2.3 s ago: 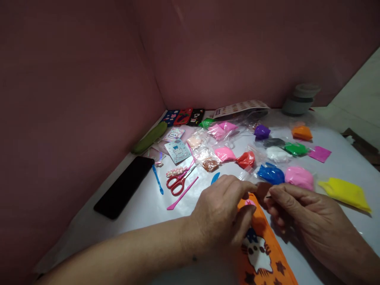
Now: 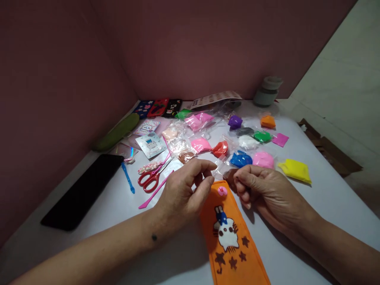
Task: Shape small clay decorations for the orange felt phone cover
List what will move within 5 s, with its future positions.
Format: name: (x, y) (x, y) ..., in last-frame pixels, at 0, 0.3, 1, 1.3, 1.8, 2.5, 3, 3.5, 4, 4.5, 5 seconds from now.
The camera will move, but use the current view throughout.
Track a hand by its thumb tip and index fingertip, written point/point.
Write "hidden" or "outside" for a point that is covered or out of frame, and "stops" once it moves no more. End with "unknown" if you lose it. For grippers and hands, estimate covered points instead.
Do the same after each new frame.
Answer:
small dark brown clay piece: (236, 176) (243, 170) (241, 171) (238, 175) (239, 171) (235, 176) (241, 169) (235, 173) (231, 183) (228, 189) (227, 191)
left hand: (210, 177)/(215, 169) (210, 178)/(216, 171) (212, 184)/(220, 178) (211, 184)/(219, 178) (209, 182)/(219, 177) (209, 178)/(216, 174) (208, 176)/(215, 173) (209, 177)/(214, 173) (222, 184)/(221, 179) (221, 189)/(224, 197) (224, 190)/(226, 202)
right hand: (236, 173)/(237, 181) (241, 166)/(241, 185) (239, 166)/(240, 184) (236, 170)/(238, 181) (237, 167)/(232, 175) (234, 174)/(231, 174) (241, 163)/(237, 178) (235, 172)/(231, 173) (234, 183)/(226, 180) (230, 188)/(222, 185) (228, 197)/(223, 189)

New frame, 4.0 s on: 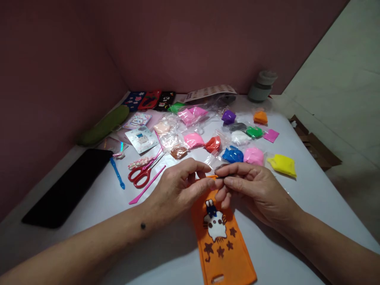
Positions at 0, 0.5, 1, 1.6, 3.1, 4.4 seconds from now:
small dark brown clay piece: (221, 179) (217, 185) (217, 187) (221, 185) stops
left hand: (212, 180)/(212, 174) (211, 185)/(213, 192) (213, 185)/(215, 197) (208, 173)/(211, 188) stops
right hand: (223, 178)/(216, 176) (220, 184)/(212, 180) (217, 192)/(213, 184) (221, 185)/(223, 197) (221, 182)/(220, 185) (221, 182)/(221, 187)

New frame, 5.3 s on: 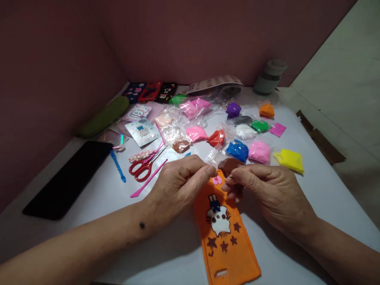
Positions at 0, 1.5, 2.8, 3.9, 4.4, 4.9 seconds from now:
small dark brown clay piece: (230, 175) (226, 181) (223, 183) stops
left hand: (212, 167)/(214, 185) (211, 168)/(214, 185) (224, 192)/(227, 184) (221, 188)/(227, 185) (220, 188)/(226, 186) (222, 185)/(227, 186)
right hand: (230, 173)/(227, 189) (225, 178)/(225, 186) (224, 185)/(230, 200) (224, 185)/(225, 195) stops

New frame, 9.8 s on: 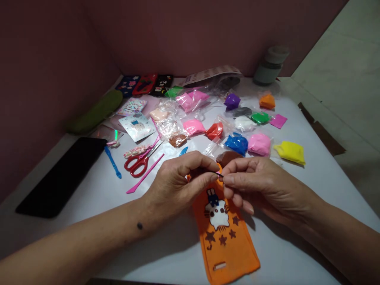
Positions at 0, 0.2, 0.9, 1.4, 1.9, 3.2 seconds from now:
small dark brown clay piece: (220, 175) (221, 174) (220, 178) (220, 178) (219, 178) (237, 151)
left hand: (216, 175)/(219, 176) (216, 175)/(221, 175) (217, 179)/(220, 180) (216, 177)/(220, 178) (220, 179)/(220, 178) (194, 139)/(199, 152)
right hand: (221, 180)/(223, 184) (222, 179)/(225, 184) (218, 183)/(223, 191) (218, 181)/(223, 190) (216, 182)/(223, 190) (235, 151)/(236, 155)

